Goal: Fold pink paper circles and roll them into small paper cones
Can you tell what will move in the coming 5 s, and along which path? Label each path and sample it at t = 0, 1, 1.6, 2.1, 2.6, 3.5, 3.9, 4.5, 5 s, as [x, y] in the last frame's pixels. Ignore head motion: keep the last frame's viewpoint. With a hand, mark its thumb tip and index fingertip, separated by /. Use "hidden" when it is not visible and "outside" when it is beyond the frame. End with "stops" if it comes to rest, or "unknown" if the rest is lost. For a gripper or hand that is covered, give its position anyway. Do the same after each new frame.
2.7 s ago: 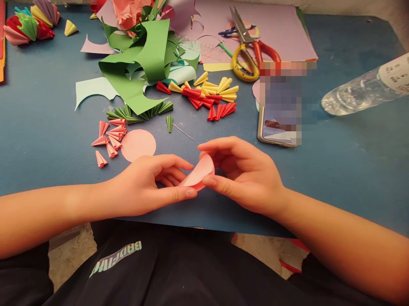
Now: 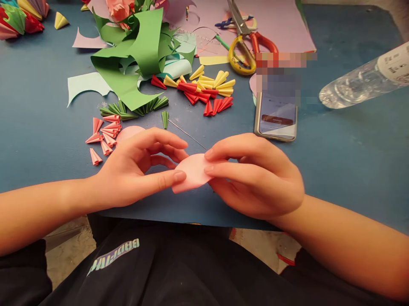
pink paper circle: [192, 172] [192, 163] [186, 161] [183, 160] [184, 165] [180, 167] [182, 177] [181, 162] [179, 162]
left hand: [186, 179]/[186, 150] [181, 179]/[182, 159] [183, 176]/[192, 159] [187, 173]/[187, 155] [186, 179]/[189, 160] [187, 177]/[190, 171] [186, 161]/[193, 153] [187, 169]/[186, 147] [187, 174]/[179, 166]
right hand: [208, 168]/[201, 178] [197, 176]/[199, 159] [190, 172]/[185, 158] [187, 173]/[184, 156] [189, 173]/[186, 168] [193, 173]/[187, 179] [198, 168]/[186, 179] [185, 177]/[191, 173] [186, 171]/[198, 188]

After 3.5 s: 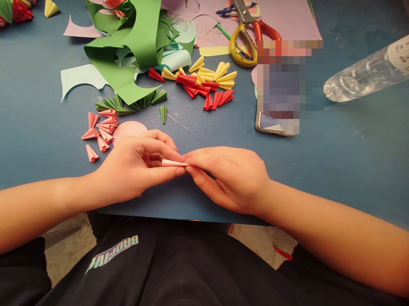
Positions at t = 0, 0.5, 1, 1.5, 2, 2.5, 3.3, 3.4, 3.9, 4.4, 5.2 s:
pink paper circle: [179, 163] [180, 173] [180, 158] [178, 158] [174, 157] [173, 156] [170, 160] [171, 166] [181, 164] [185, 159] [183, 158]
left hand: [186, 174]/[189, 168] [185, 157]/[192, 149] [185, 165]/[185, 143] [186, 171]/[177, 162] [187, 166]/[179, 156] [187, 168]/[175, 156] [185, 172]/[181, 155] [186, 176]/[182, 156] [186, 171]/[178, 152] [182, 160]/[178, 157] [178, 156]/[178, 154]
right hand: [192, 169]/[185, 176] [198, 164]/[185, 176] [184, 173]/[190, 169] [185, 167]/[197, 184] [184, 168]/[192, 178] [181, 168]/[187, 179] [183, 171]/[189, 175] [182, 172]/[187, 176] [180, 172]/[187, 177] [180, 170]/[179, 174] [183, 165]/[185, 171]

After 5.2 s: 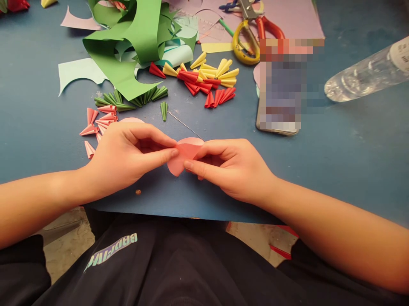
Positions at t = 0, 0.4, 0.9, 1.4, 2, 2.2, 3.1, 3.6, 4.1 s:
pink paper circle: [183, 155] [175, 150] [175, 151] [174, 152] [173, 151] [173, 151] [173, 151] [176, 152] [178, 152]
left hand: [179, 153]/[178, 151] [172, 148]/[166, 151] [170, 152]/[170, 155] [172, 156]/[169, 156] [173, 161]/[166, 160] [172, 162]/[166, 161] [177, 166]/[174, 141] [174, 160]/[181, 134] [172, 159]/[182, 148]
right hand: [183, 162]/[185, 168] [189, 150]/[185, 154] [183, 154]/[179, 164] [179, 158]/[181, 164] [182, 177]/[178, 170] [186, 169]/[181, 163] [176, 161]/[177, 134] [184, 151]/[182, 142] [188, 153]/[190, 151]

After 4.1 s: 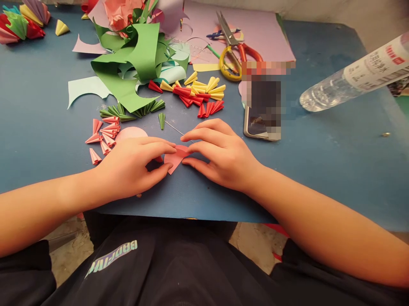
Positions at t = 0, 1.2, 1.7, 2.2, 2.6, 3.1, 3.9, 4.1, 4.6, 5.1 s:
pink paper circle: [176, 157] [181, 151] [179, 156] [177, 164] [180, 174] [189, 182] [187, 155] stops
left hand: [171, 164]/[180, 154] [179, 152]/[177, 129] [180, 154]/[174, 143] [186, 160]/[181, 155] [185, 169]/[179, 172] [187, 178]/[188, 172] [181, 163]/[186, 164] [181, 163]/[184, 166] [180, 162]/[180, 161] [179, 160]/[174, 152]
right hand: [185, 158]/[187, 156] [186, 166]/[189, 138] [183, 164]/[178, 148] [187, 163]/[182, 165] [185, 169]/[187, 172] [182, 175]/[196, 170] [190, 161]/[185, 165] [189, 159]/[189, 161] [188, 159]/[194, 158] [190, 161]/[200, 142]

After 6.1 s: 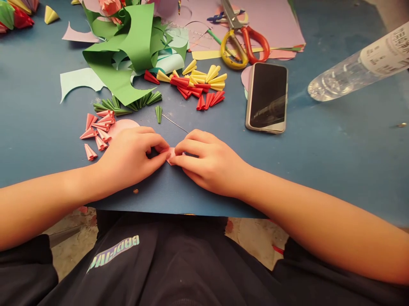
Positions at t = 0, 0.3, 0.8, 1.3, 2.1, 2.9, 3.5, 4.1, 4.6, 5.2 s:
left hand: [168, 153]/[167, 154] [169, 152]/[167, 153] [166, 156]/[168, 161] [165, 188]/[166, 169] [165, 188]/[163, 169] [165, 159]/[171, 161] [169, 156]/[165, 157] [173, 164]/[182, 149] [173, 172]/[191, 162] [174, 165]/[174, 163]
right hand: [176, 161]/[173, 164] [177, 165]/[172, 164] [179, 169]/[174, 167] [182, 167]/[176, 160] [187, 171]/[195, 176] [182, 158]/[184, 162] [186, 158]/[192, 156] [189, 159]/[182, 163] [184, 165]/[187, 167] [177, 166]/[177, 153]

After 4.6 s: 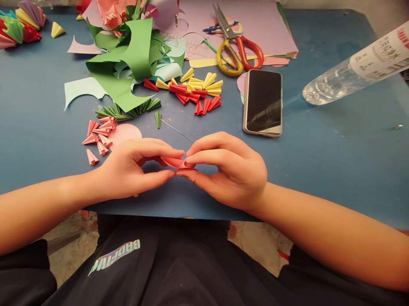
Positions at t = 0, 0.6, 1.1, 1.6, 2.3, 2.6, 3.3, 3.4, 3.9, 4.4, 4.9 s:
pink paper circle: [178, 163] [176, 163] [175, 166] [173, 165] [172, 176] [179, 167] [182, 171] [180, 170] [177, 152] [170, 157] [170, 153]
left hand: [172, 175]/[189, 165] [173, 169]/[173, 167] [170, 170]/[169, 172] [170, 171]/[172, 173] [170, 181]/[165, 191] [174, 174]/[168, 181] [172, 173]/[171, 181] [169, 170]/[171, 178] [171, 157]/[169, 158] [174, 163]/[165, 164] [171, 157]/[172, 159]
right hand: [183, 169]/[186, 171] [177, 169]/[176, 157] [181, 166]/[177, 170] [182, 170]/[182, 175] [179, 181]/[182, 189] [180, 176]/[187, 181] [183, 175]/[183, 181] [183, 172]/[180, 178] [189, 157]/[185, 158] [186, 158]/[187, 155] [186, 164]/[185, 165]

